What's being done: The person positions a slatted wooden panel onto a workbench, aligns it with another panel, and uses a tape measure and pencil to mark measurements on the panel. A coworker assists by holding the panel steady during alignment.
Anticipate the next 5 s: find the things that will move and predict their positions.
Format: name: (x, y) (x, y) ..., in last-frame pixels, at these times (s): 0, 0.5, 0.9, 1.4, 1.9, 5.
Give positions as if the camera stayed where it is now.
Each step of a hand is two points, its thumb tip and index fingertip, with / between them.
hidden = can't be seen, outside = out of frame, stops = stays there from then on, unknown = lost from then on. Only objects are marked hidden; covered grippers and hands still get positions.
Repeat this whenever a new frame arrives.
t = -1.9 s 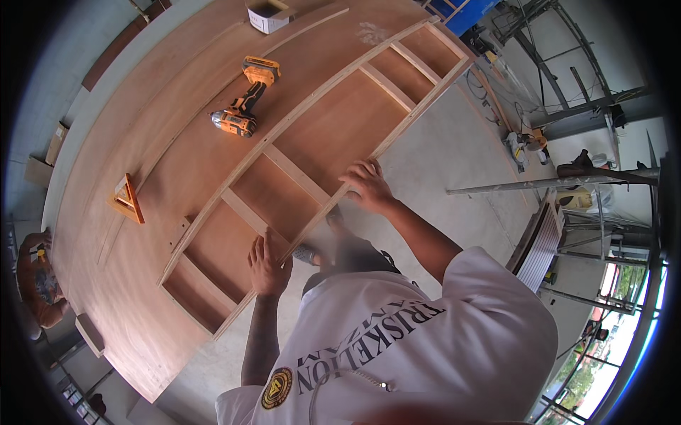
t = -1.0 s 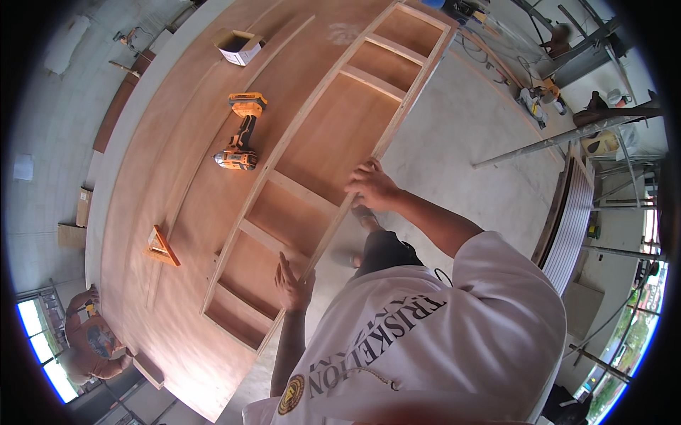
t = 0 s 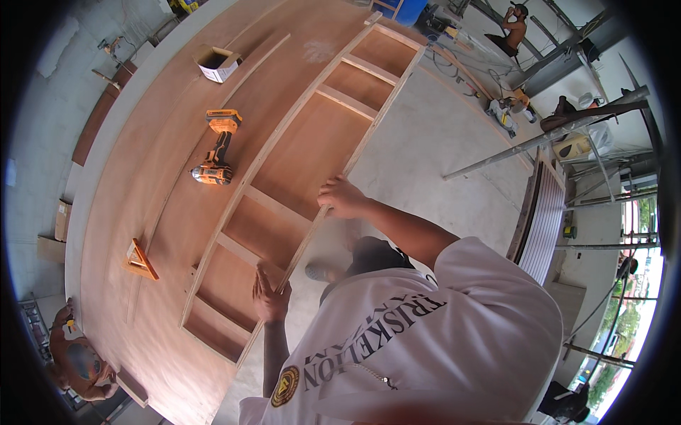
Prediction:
dark brown slatted wooden panel: (543, 223) (543, 223) (543, 223) (561, 270) (574, 306) (335, 148)
light wooden ladder-like frame: (298, 175) (370, 145) (535, 136) (535, 136) (535, 136) hidden
left hand: (285, 283)/(257, 265) (275, 282)/(243, 261) (354, 201)/(348, 174) (425, 166)/(436, 158) (522, 196)/(512, 201) (269, 326)/(266, 316)
right hand: (328, 219)/(325, 208) (323, 211)/(322, 202) (494, 194)/(501, 186) (511, 244)/(520, 243) (497, 241)/(505, 238) (398, 117)/(391, 114)

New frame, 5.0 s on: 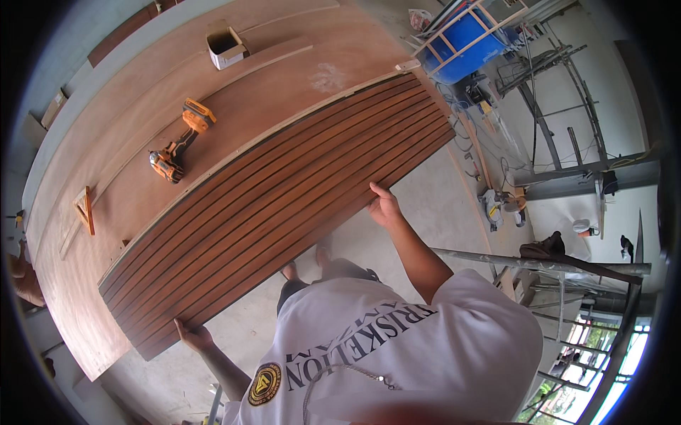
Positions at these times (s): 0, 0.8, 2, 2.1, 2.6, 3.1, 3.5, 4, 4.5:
dark brown slatted wooden panel: (279, 204) (226, 233) (295, 189) (294, 188) (258, 246) (249, 246) (248, 245) (226, 223) (257, 201)
left hand: (173, 321)/(174, 309) (176, 316)/(177, 306) (106, 310)/(111, 316) (105, 309)/(111, 315) (113, 303)/(117, 315) (112, 297)/(117, 311) (112, 296)/(117, 308) (129, 315)/(107, 324) (234, 302)/(206, 304)
right hand: (373, 184)/(370, 176) (376, 173)/(367, 172) (422, 91)/(427, 96) (422, 91)/(428, 95) unknown

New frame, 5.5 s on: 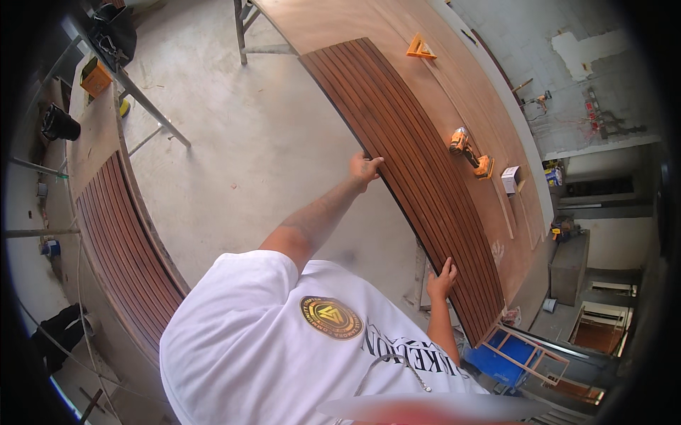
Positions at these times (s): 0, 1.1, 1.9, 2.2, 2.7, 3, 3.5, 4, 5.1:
dark brown slatted wooden panel: (415, 165) (410, 168) (418, 182) (439, 218) (442, 218) (433, 203) (421, 180) (419, 177) (532, 185)
left hand: (380, 157)/(368, 156) (286, 240)/(279, 238) (283, 218)/(280, 213) (247, 231)/(245, 226) (278, 203)/(277, 198) (278, 221)/(278, 218) (414, 227)/(407, 226) (410, 234)/(408, 223) (476, 219)/(473, 199)
right hand: (432, 273)/(451, 258) (431, 271)/(450, 257) (418, 264)/(444, 256) (417, 259)/(441, 253) (417, 259)/(442, 253) (419, 263)/(442, 257) (473, 211)/(484, 205) (463, 199)/(469, 195) (552, 280)/(545, 282)

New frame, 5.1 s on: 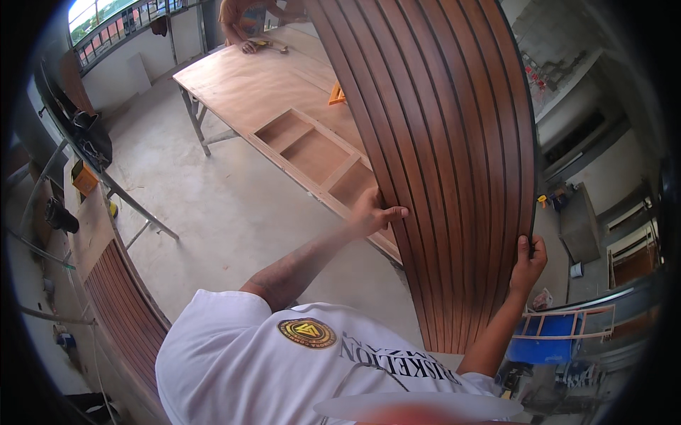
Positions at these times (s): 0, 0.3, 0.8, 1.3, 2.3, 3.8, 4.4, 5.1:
dark brown slatted wooden panel: (452, 159) (509, 172) (466, 217) (442, 249) (395, 217) (400, 235) (398, 233) (449, 260)
left hand: (407, 213)/(403, 198) (433, 179)/(420, 163) (396, 159)/(393, 140) (427, 180)/(420, 170) (319, 188)/(291, 171) (275, 157)/(266, 164) (389, 171)/(382, 145) (408, 270)/(428, 255)
right hand: (524, 235)/(521, 242) (548, 249)/(540, 244) (440, 283)/(440, 273) (398, 264)/(386, 260) (465, 302)/(463, 301) (437, 299)/(432, 303) (473, 341)/(476, 342) (491, 329)/(493, 331)

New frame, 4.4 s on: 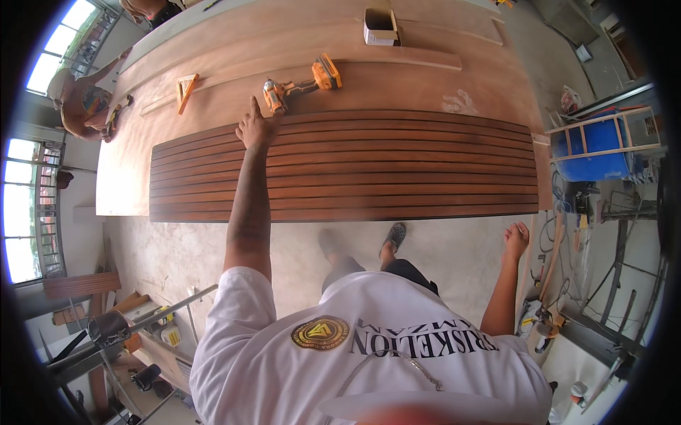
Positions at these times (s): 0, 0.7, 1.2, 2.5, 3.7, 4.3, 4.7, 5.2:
dark brown slatted wooden panel: (346, 165) (424, 158) (435, 155) (437, 159) (359, 161) (334, 161) (300, 154) (291, 148)
left hand: (281, 114)/(251, 98) (376, 211)/(389, 176) (383, 219)/(400, 189) (392, 212)/(406, 187) (407, 217)/(421, 189) (256, 218)/(264, 186) (260, 208)/(266, 180) (263, 208)/(273, 182)
right hand: (513, 224)/(517, 221) (528, 199)/(532, 197) (527, 196)/(530, 194) (526, 191)/(528, 190) (443, 216)/(438, 193) (452, 211)/(444, 181) (462, 207)/(452, 170) (469, 206)/(457, 171)

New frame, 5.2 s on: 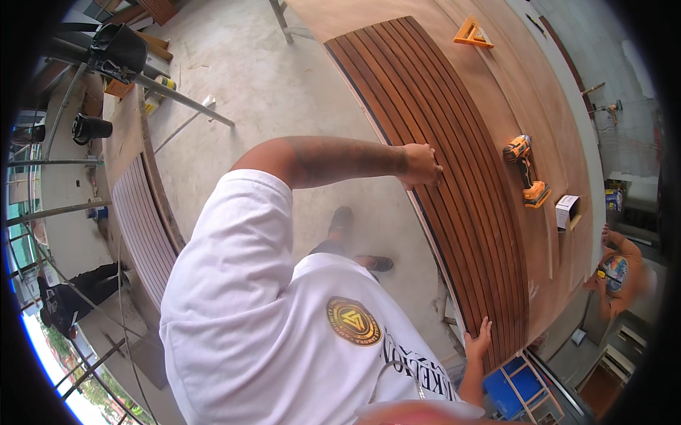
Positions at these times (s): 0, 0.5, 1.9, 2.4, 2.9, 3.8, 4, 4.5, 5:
dark brown slatted wooden panel: (463, 181) (456, 188) (440, 160) (435, 146) (439, 147) (443, 143) stops
left hand: (407, 185)/(435, 184) (403, 185)/(434, 185) (396, 141)/(371, 128) (396, 141)/(376, 131) (400, 145)/(377, 137) (403, 144)/(381, 135) (403, 142)/(374, 128) stops
right hand: (466, 335)/(488, 315) (465, 337)/(486, 317) (474, 149)/(492, 140) (475, 151)/(485, 143) (478, 152)/(485, 145) (482, 150)/(487, 141) stops

